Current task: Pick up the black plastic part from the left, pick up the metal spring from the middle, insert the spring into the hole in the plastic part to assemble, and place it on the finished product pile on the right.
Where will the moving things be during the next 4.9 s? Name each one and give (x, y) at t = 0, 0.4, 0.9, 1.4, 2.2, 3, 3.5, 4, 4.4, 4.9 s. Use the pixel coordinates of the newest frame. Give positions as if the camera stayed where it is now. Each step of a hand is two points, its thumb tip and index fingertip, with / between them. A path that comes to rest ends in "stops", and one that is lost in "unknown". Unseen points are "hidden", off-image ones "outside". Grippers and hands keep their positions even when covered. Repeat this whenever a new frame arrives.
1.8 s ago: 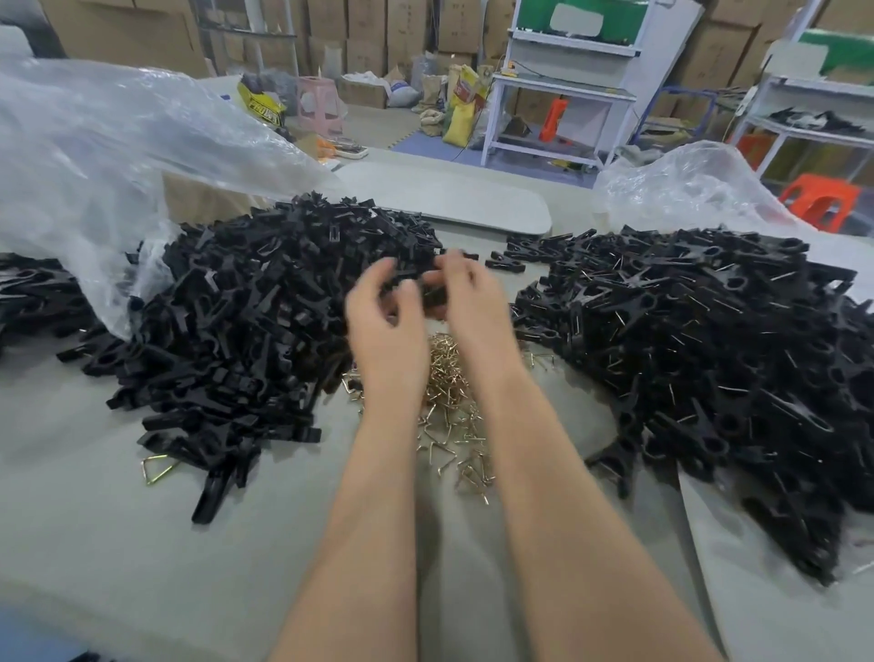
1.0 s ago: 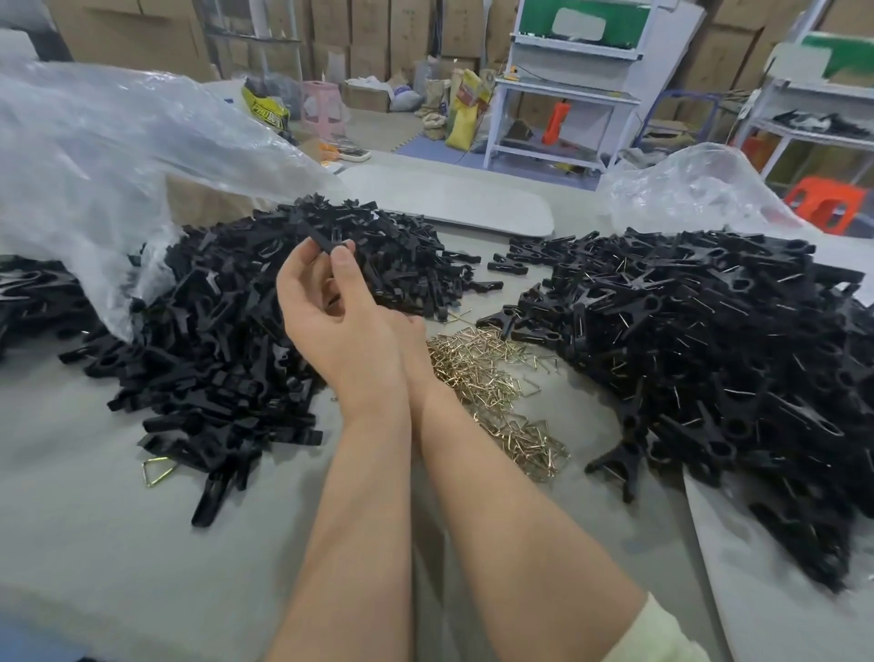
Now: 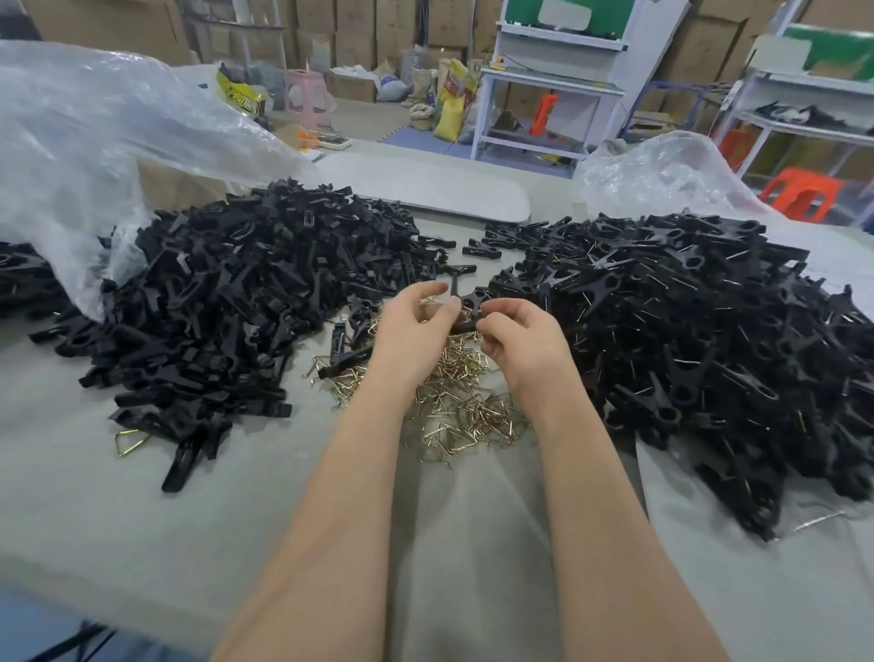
black plastic clip half: (453, 289) (457, 292) (459, 309) (455, 296) (452, 289) (456, 298) (457, 298) (465, 297) (389, 272) (396, 276)
black plastic clip half: (472, 313) (477, 302) (476, 296) (484, 290) (470, 291) (467, 298) (468, 298) (473, 304) (391, 274) (400, 279)
left hand: (455, 295)/(451, 280) (460, 298)/(464, 274) (460, 300)/(463, 280) (450, 290)/(456, 281) (458, 288)/(471, 281) (464, 301)/(463, 293) (464, 302)/(463, 293) (467, 293)/(464, 280) (389, 269)/(388, 269) (399, 268)/(407, 264)
right hand: (477, 324)/(478, 308) (467, 312)/(483, 281) (474, 311)/(484, 295) (478, 301)/(485, 278) (468, 303)/(462, 282) (473, 303)/(472, 291) (469, 304)/(472, 301) (478, 295)/(475, 289) (417, 381)/(431, 355) (453, 321)/(453, 323)

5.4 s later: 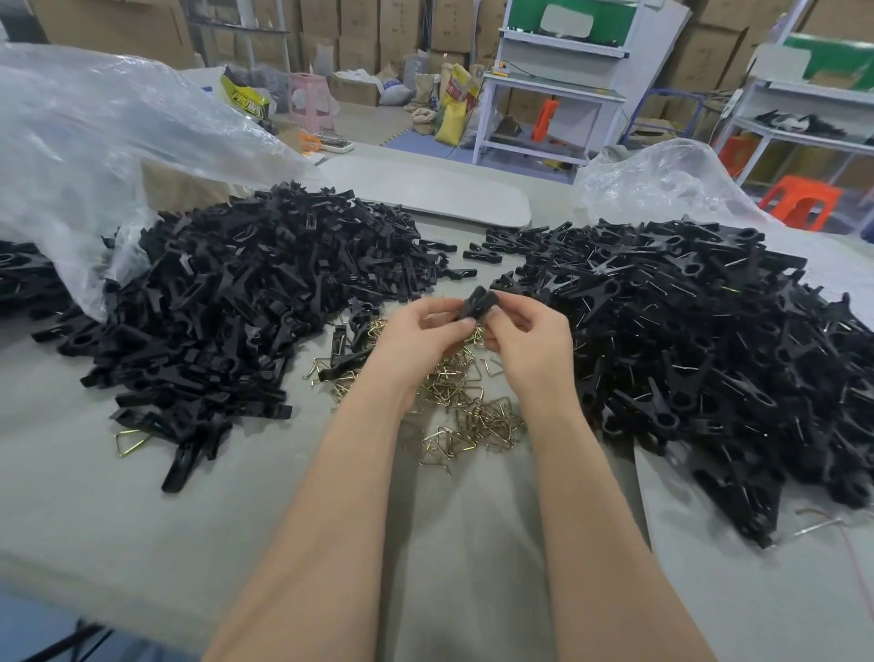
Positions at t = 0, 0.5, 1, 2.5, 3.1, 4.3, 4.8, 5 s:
black plastic clip half: (474, 303) (484, 313) (493, 315) (497, 325) (523, 318) hidden hidden hidden
black plastic clip half: (479, 307) (486, 321) (496, 326) (500, 335) (528, 323) hidden hidden hidden
brass wire spring: (489, 311) (514, 308) (527, 316) (508, 329) (531, 324) hidden hidden hidden
black plastic clip half: hidden hidden hidden hidden hidden hidden (468, 273) (495, 309)
left hand: (471, 328)/(470, 310) (478, 328)/(470, 316) (478, 334)/(476, 319) (493, 341)/(492, 324) (529, 330)/(530, 308) unknown
right hand: (493, 309)/(484, 295) (517, 310)/(516, 289) (534, 298)/(529, 288) (505, 313)/(510, 328) (515, 281)/(485, 335) unknown

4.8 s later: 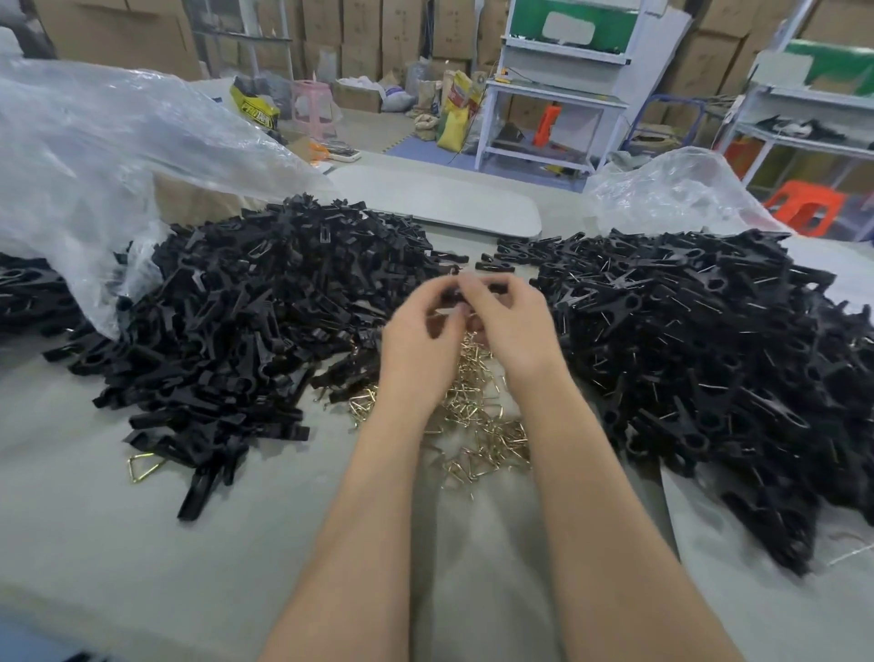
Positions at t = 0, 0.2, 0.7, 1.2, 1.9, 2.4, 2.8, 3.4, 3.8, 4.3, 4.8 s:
black plastic clip half: hidden hidden (481, 326) (487, 312) (485, 319) (474, 311) (477, 316) (484, 316) (408, 285) (461, 294) (476, 291)
black plastic clip half: (488, 288) (515, 324) (511, 315) (505, 308) (521, 314) (489, 313) (487, 317) (492, 325) (411, 291) (465, 300) (480, 295)
brass wire spring: hidden hidden hidden hidden hidden hidden hidden hidden hidden (486, 357) (516, 330)
right hand: (457, 274)/(459, 286) (496, 308)/(497, 318) (509, 322)/(520, 308) (501, 321)/(501, 307) (500, 315)/(516, 290) (492, 324)/(500, 312) (492, 327)/(492, 318) (498, 315)/(500, 312) (447, 405)/(462, 374) (485, 360)/(478, 360) (523, 324)/(519, 319)

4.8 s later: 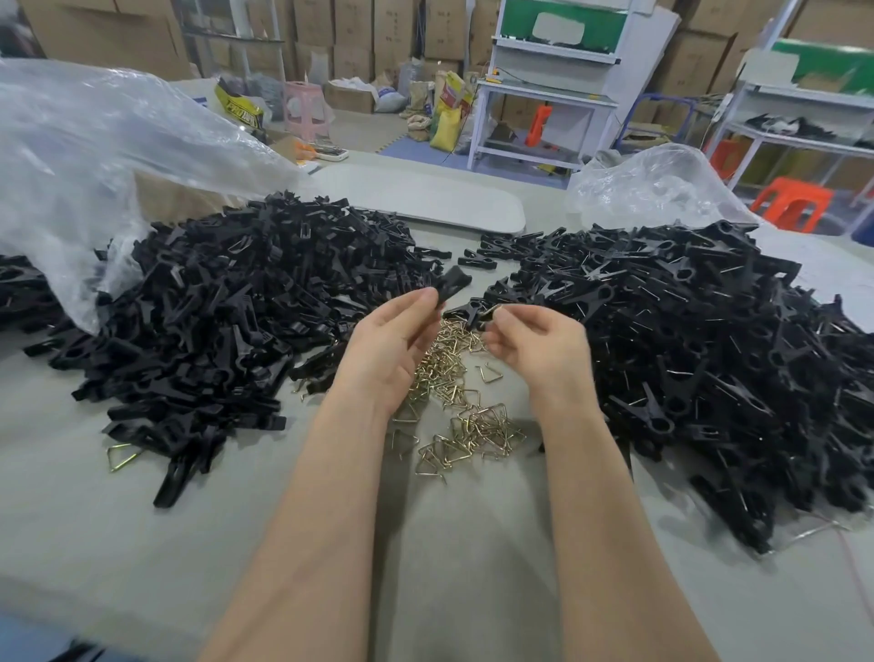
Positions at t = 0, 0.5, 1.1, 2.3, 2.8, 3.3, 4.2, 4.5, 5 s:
black plastic clip half: (449, 283) (485, 320) (494, 334) (500, 312) hidden hidden hidden hidden hidden
black plastic clip half: (453, 287) (487, 329) (496, 344) (505, 322) hidden hidden hidden hidden hidden
brass wire spring: (490, 321) (515, 312) (507, 336) (513, 316) hidden hidden hidden hidden hidden
black plastic clip half: hidden hidden hidden hidden hidden (334, 276) (441, 335) (434, 310) (465, 303)
black plastic clip half: hidden hidden hidden hidden hidden hidden (482, 336) (475, 316) (474, 304)
left hand: (436, 296)/(434, 292) (480, 341)/(472, 331) (491, 349)/(487, 328) (504, 332)/(504, 307) (298, 262)/(286, 240) (346, 272)/(326, 249) (439, 309)/(443, 299) (438, 321)/(446, 297) (468, 319)/(479, 307)
right hand: (496, 315)/(493, 310) (516, 306)/(518, 309) (507, 323)/(510, 335) (531, 275)/(472, 340) (374, 299)/(388, 260) (369, 284)/(367, 280) (482, 330)/(482, 329) (484, 324)/(479, 314) (477, 310)/(473, 298)

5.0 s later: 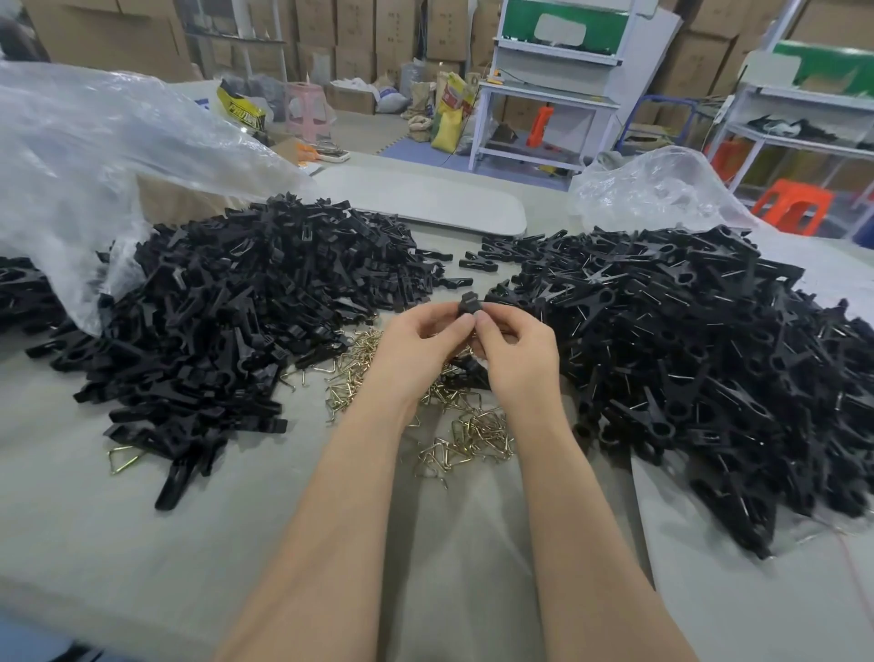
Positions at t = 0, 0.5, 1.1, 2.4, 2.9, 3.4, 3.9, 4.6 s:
black plastic clip half: (466, 306) (455, 308) (458, 312) (361, 292) (461, 304) (491, 333) (498, 343) (513, 321)
black plastic clip half: (474, 307) (477, 308) (475, 312) (365, 296) (465, 310) (494, 341) (500, 354) (518, 330)
brass wire spring: hidden hidden hidden (407, 428) (510, 311) (509, 333) (508, 346) hidden
left hand: (468, 322)/(479, 310) (458, 321)/(464, 306) (464, 318)/(463, 314) (360, 276)/(371, 282) (468, 325)/(458, 310) (480, 344)/(483, 324) (487, 355)/(489, 334) (512, 342)/(513, 312)
right hand: (478, 313)/(473, 301) (483, 311)/(482, 295) (479, 314)/(482, 304) (426, 415)/(414, 412) (515, 319)/(513, 308) (508, 316)/(510, 330) (507, 332)/(509, 350) (527, 292)/(472, 336)

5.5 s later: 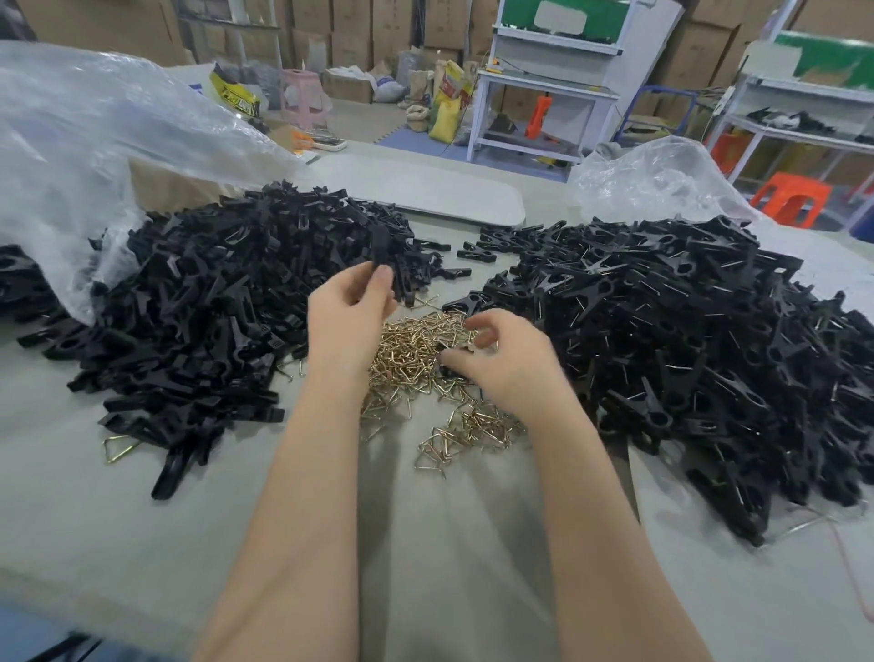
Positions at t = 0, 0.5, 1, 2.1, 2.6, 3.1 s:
black plastic clip half: (378, 251) (343, 254) (451, 284) (478, 349) (484, 341) (495, 340)
black plastic clip half: (382, 254) (347, 256) (455, 288) (481, 358) (487, 352) (497, 353)
brass wire spring: hidden hidden (496, 338) (502, 349) (505, 346) (514, 343)
left hand: (388, 268)/(384, 258) (340, 263)/(341, 255) (446, 307)/(443, 295) (470, 364)/(476, 346) (476, 360)/(479, 339) (490, 361)/(489, 338)
right hand: (439, 348)/(457, 320) (361, 418)/(367, 400) (497, 324)/(493, 323) (504, 334)/(505, 343) (507, 333)/(511, 341) (513, 333)/(516, 345)

